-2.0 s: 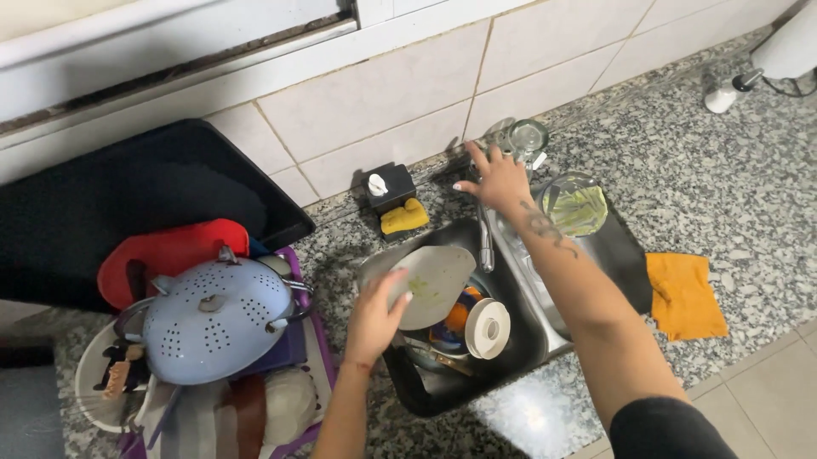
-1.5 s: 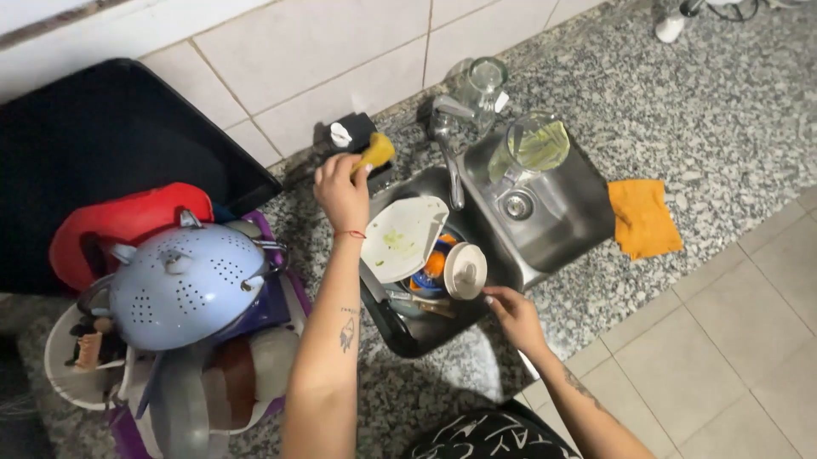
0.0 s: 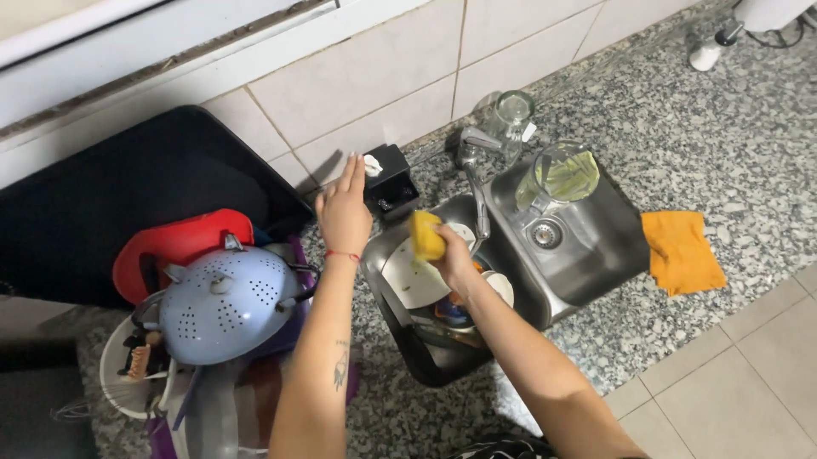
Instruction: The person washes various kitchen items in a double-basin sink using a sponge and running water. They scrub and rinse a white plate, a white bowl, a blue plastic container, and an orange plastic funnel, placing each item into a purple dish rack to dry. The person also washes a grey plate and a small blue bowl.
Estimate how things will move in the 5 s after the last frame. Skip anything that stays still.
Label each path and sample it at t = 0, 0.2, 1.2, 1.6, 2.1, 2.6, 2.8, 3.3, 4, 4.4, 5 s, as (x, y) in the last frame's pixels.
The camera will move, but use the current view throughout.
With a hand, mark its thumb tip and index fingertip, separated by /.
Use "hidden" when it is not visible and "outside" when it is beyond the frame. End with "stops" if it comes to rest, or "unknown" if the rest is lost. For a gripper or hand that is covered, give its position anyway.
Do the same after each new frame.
white plastic cutting board: (415, 272) (415, 272) (435, 259) (441, 268) (451, 278) (458, 288) (447, 274) (442, 280) (436, 273) (473, 265) (480, 269)
yellow sponge: (426, 236) (471, 257) (485, 264) (493, 254) (485, 256) (460, 279) (449, 290) (463, 320) (484, 365) stops
left hand: (360, 207)/(365, 164) (387, 256)/(389, 222) (413, 277)/(419, 281) (441, 309)/(428, 290) (464, 326)/(450, 298) (466, 336)/(457, 311) (456, 322)/(446, 295) (449, 329)/(439, 299) (394, 281)/(378, 266) (445, 270)/(430, 246) (505, 263)/(488, 233)
right hand: (432, 223)/(429, 227) (467, 245)/(465, 237) (493, 237)/(485, 244) (484, 266)/(492, 243) (468, 253)/(478, 243) (461, 245)/(463, 247) (448, 279)/(445, 277) (454, 270)/(456, 269) (484, 273)/(500, 264) (526, 265)/(523, 258) (540, 273)/(536, 266)

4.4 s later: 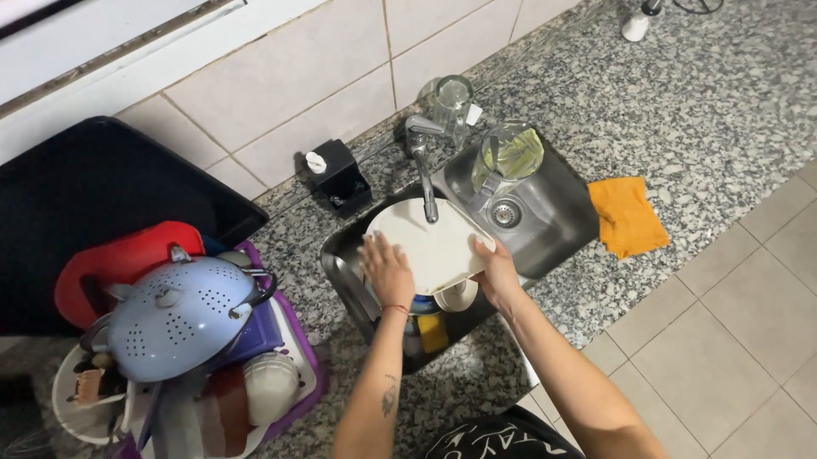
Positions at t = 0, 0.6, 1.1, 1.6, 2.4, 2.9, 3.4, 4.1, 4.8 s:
white plastic cutting board: (426, 246) (432, 249) (426, 256) (390, 250) (402, 266) (403, 268) (398, 268) (381, 262) (386, 276)
left hand: (398, 253)/(382, 232) (452, 239)/(434, 213) (388, 253)/(382, 256) (376, 257)/(381, 267) (373, 267)/(386, 286) (366, 267)/(360, 273) (444, 234)/(406, 212) (341, 272)/(330, 262) (342, 295)/(333, 286)
right hand: (475, 240)/(473, 234) (488, 246)/(485, 239) (466, 215)/(476, 214) (397, 273)/(409, 243) (384, 263)/(390, 235) (448, 227)/(456, 216) (459, 248)/(455, 239) (422, 230)/(433, 240) (430, 231)/(429, 235)

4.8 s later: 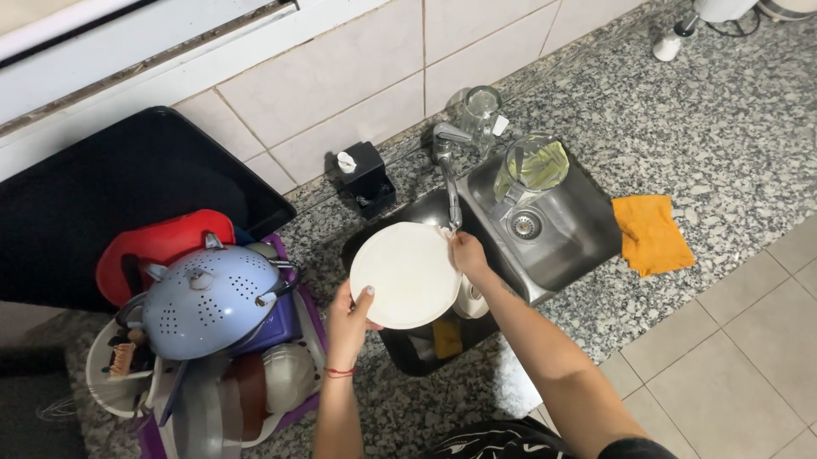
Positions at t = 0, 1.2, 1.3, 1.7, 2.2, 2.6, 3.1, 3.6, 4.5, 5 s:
white plastic cutting board: (406, 274) (418, 254) (425, 255) (428, 264) (444, 258) (430, 260) (414, 271) (420, 261) (405, 318) (324, 212)
left hand: (365, 287)/(355, 279) (463, 262)/(462, 230) (468, 238)/(462, 211) (475, 231)/(470, 204) (407, 266)/(416, 265) (391, 271)/(401, 265) (390, 282)/(398, 279) (388, 328)/(414, 309) (377, 358)/(380, 355) (153, 248)/(149, 234)
right hand: (451, 234)/(449, 239) (475, 233)/(466, 235) (484, 236)/(474, 237) (490, 246)/(480, 249) (485, 219)/(496, 212) (408, 242)/(415, 215) (422, 228)/(432, 206) (461, 231)/(458, 221) (437, 307)/(426, 308) (379, 206)/(373, 202)

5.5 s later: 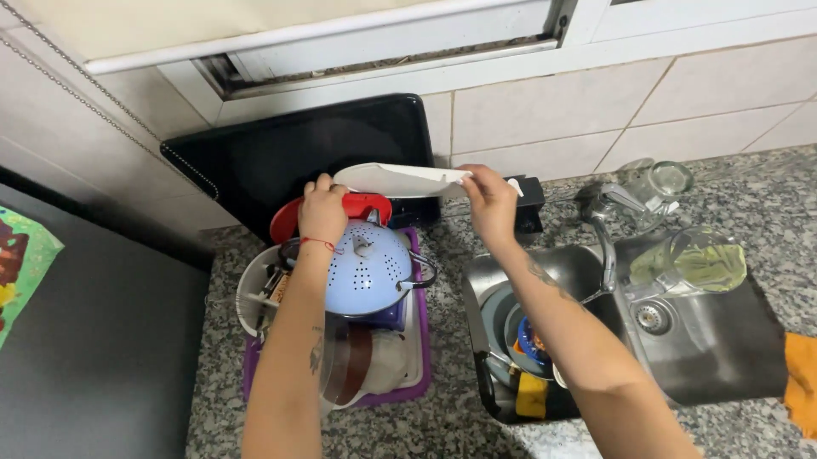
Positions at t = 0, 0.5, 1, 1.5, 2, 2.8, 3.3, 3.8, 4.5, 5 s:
white plastic cutting board: (406, 180) (354, 184) stops
yellow sponge: (532, 395) (532, 395) (532, 395) (532, 395) hidden hidden hidden hidden hidden (553, 348)
orange cloth: (802, 382) (802, 382) (802, 382) (719, 429) (554, 453) outside outside outside (582, 450) (578, 454)
left hand: (338, 204)/(344, 195) (343, 210)/(352, 190) (448, 370)/(463, 352) (538, 443)/(550, 437) (545, 447)/(535, 417) outside (538, 436)/(540, 421) outside (528, 386)/(512, 383) (574, 361)/(566, 344)
right hand: (461, 175)/(459, 168) (444, 245)/(448, 214) (712, 386)/(710, 365) (699, 454)/(693, 443) outside/(575, 451) outside outside outside outside (629, 405)/(625, 375)

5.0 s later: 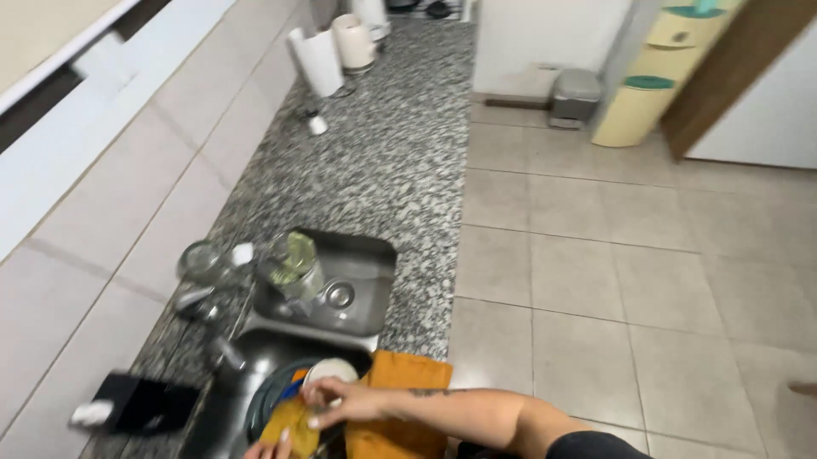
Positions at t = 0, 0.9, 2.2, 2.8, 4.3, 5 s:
yellow sponge: (291, 427) (170, 425) (122, 417) (238, 389) (243, 382) (225, 397)
round white lid with center hole: (331, 377) (331, 377) (331, 377) (331, 377) (268, 396) (269, 391)
left hand: (298, 421)/(286, 418) outside/(106, 455) (79, 441)/(92, 414) outside/(160, 449) (278, 403)/(268, 395) (227, 400)/(238, 397)
right hand: (317, 417)/(304, 399) (166, 418)/(176, 410) (120, 409)/(133, 405) (232, 394)/(231, 383) (254, 382)/(248, 382) (242, 395)/(238, 389)

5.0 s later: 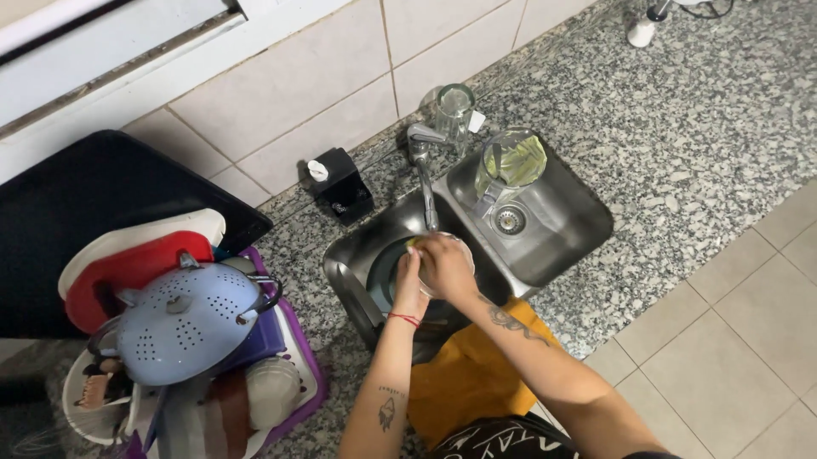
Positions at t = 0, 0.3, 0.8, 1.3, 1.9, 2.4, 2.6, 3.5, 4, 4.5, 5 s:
yellow sponge: (416, 242) hidden hidden hidden (446, 233) (455, 261) (450, 260) (422, 252) hidden hidden hidden
round white lid with center hole: (443, 264) (429, 259) (424, 259) (435, 263) (435, 272) (422, 268) (418, 260) (427, 252) (431, 262) (428, 261) (433, 254)
left hand: (415, 245)/(418, 246) (407, 238)/(408, 239) (401, 251)/(398, 253) (412, 250)/(408, 251) (433, 265)/(424, 251) (404, 261)/(393, 253) (404, 260)/(387, 246) (400, 233)/(415, 238) (408, 240)/(420, 249) (399, 242)/(398, 240) (432, 240)/(417, 221)
right hand: (426, 250)/(425, 242) (415, 266)/(412, 262) (423, 280)/(426, 275) (424, 262)/(424, 258) (443, 233)/(442, 232) (445, 236)/(437, 244) (437, 236)/(438, 245) (425, 269)/(418, 260) (421, 252)/(420, 247) (453, 252)/(449, 255) (448, 254)/(446, 256)

